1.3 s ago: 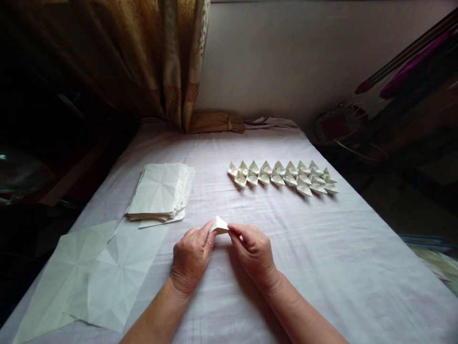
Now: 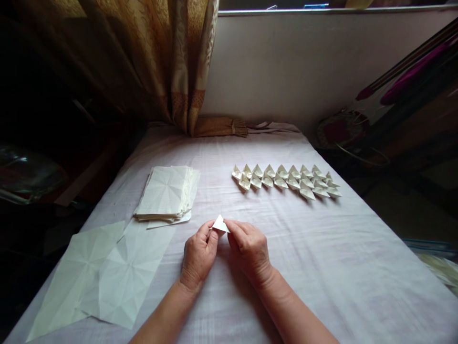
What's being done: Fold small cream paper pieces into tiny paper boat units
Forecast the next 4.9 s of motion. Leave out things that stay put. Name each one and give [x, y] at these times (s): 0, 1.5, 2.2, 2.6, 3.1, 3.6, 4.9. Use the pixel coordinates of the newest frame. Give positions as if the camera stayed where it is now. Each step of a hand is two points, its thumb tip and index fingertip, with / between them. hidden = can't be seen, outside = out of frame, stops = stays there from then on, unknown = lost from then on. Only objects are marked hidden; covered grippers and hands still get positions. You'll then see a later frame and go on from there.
small folded cream paper piece: [220, 225] [220, 236] [219, 237] [221, 242] [220, 244] [219, 248] [222, 237]
left hand: [214, 230]/[218, 223] [227, 243]/[225, 236] [228, 244]/[225, 235] [226, 239]/[227, 240] [223, 235]/[222, 239] [221, 232]/[218, 240] [229, 241]/[225, 239]
right hand: [232, 230]/[222, 222] [228, 238]/[226, 240] [225, 238]/[222, 241] [229, 236]/[229, 249] [227, 236]/[229, 247] [223, 236]/[227, 250] [230, 228]/[233, 244]

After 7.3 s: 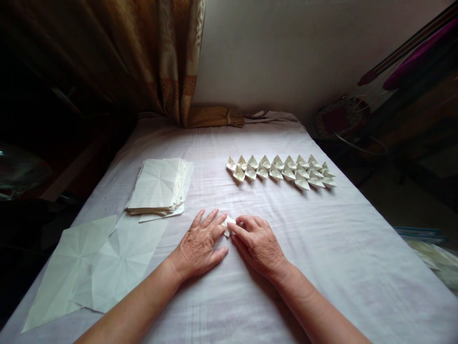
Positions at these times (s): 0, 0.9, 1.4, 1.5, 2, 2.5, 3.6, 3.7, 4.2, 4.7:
small folded cream paper piece: [228, 225] [228, 224] [225, 224] [226, 225] [225, 225] [227, 223] [228, 224] [228, 224] [226, 223] [213, 232]
left hand: [224, 248]/[228, 230] [223, 254]/[233, 233] [226, 256]/[232, 233] [226, 256]/[232, 234] [223, 254]/[232, 235] [224, 252]/[232, 234] [224, 252]/[228, 231] [224, 251]/[228, 231] [220, 250]/[227, 232] [215, 237]/[216, 237]
right hand: [235, 234]/[227, 225] [237, 231]/[234, 221] [233, 229]/[225, 217] [232, 226]/[224, 215] [234, 230]/[225, 218] [238, 237]/[227, 230] [242, 230]/[236, 221] [241, 231]/[235, 222] [232, 231]/[231, 217] [222, 248]/[212, 247]

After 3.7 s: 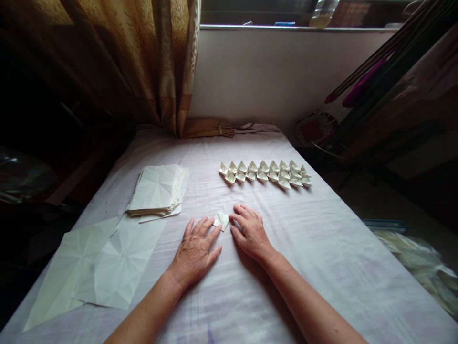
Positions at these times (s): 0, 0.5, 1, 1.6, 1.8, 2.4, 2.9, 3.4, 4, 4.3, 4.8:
small folded cream paper piece: [222, 221] [220, 219] [208, 224] [218, 230] stops
left hand: [218, 245]/[222, 226] [215, 243]/[221, 227] [210, 229]/[211, 230] [209, 235]/[214, 225] [214, 249]/[220, 237] [215, 249]/[221, 237] [213, 251]/[221, 237] [214, 253]/[220, 238] [215, 235]/[221, 224] [213, 246]/[217, 229] [210, 244]/[215, 232]
right hand: [234, 226]/[228, 218] [225, 225]/[224, 213] [217, 237]/[208, 237] [226, 229]/[224, 224] [227, 231]/[220, 225] [226, 233]/[217, 220] [233, 241]/[224, 232] [226, 252]/[218, 239] [223, 252]/[218, 234] [223, 251]/[218, 234] [218, 255]/[213, 238]

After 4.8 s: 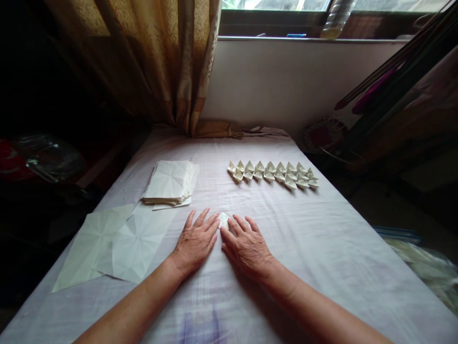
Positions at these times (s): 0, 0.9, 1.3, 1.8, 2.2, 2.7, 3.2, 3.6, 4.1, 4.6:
left hand: [217, 234]/[222, 223] [219, 241]/[226, 229] [220, 240]/[226, 228] [216, 238]/[224, 228] [213, 230]/[220, 220] [222, 227]/[226, 227] [219, 223]/[219, 225] stops
right hand: [224, 243]/[220, 228] [230, 248]/[227, 226] [225, 238]/[220, 217] [233, 237]/[227, 225] [229, 229]/[223, 222] [233, 226]/[228, 225] [235, 221]/[234, 223] [234, 219]/[235, 223] stops

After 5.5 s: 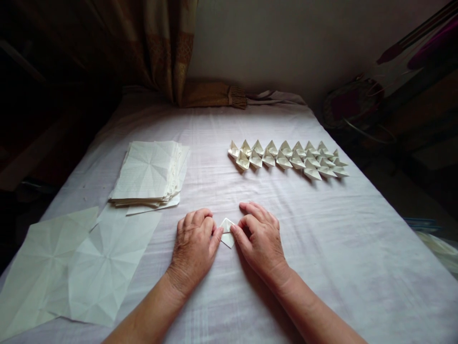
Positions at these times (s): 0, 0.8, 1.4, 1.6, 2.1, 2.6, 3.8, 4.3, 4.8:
left hand: [218, 227]/[215, 234] [218, 227]/[223, 224] [219, 228]/[226, 221] [218, 228]/[226, 221] [218, 227]/[226, 221] [218, 227]/[226, 221] [211, 226]/[223, 219] [219, 226]/[225, 217] [222, 229]/[228, 225]
right hand: [234, 225]/[238, 231] [234, 224]/[236, 229] [236, 226]/[238, 228] [239, 226]/[237, 229] [242, 225]/[240, 226] [243, 227]/[239, 227] [232, 246]/[221, 235] [231, 253]/[224, 234] [248, 240]/[238, 228]

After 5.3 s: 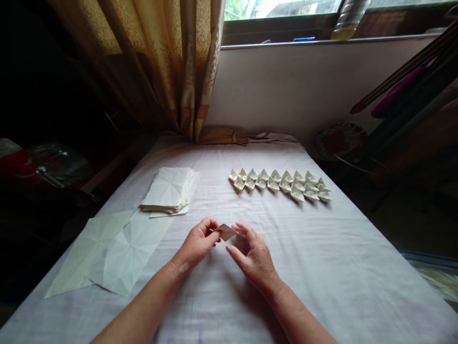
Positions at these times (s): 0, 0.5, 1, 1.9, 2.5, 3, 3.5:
small folded cream paper piece: [225, 232] [224, 238] [216, 248] [216, 245] stops
left hand: [222, 231]/[219, 232] [216, 240]/[221, 240] [208, 256]/[209, 258] [209, 246]/[208, 247] [208, 246]/[211, 244] [210, 246]/[214, 242] [207, 248]/[215, 242]
right hand: [231, 244]/[235, 224] [232, 240]/[227, 242] [223, 253]/[219, 252] [225, 243]/[229, 250] [226, 243]/[224, 242] [219, 243]/[222, 242] [228, 245]/[228, 243]

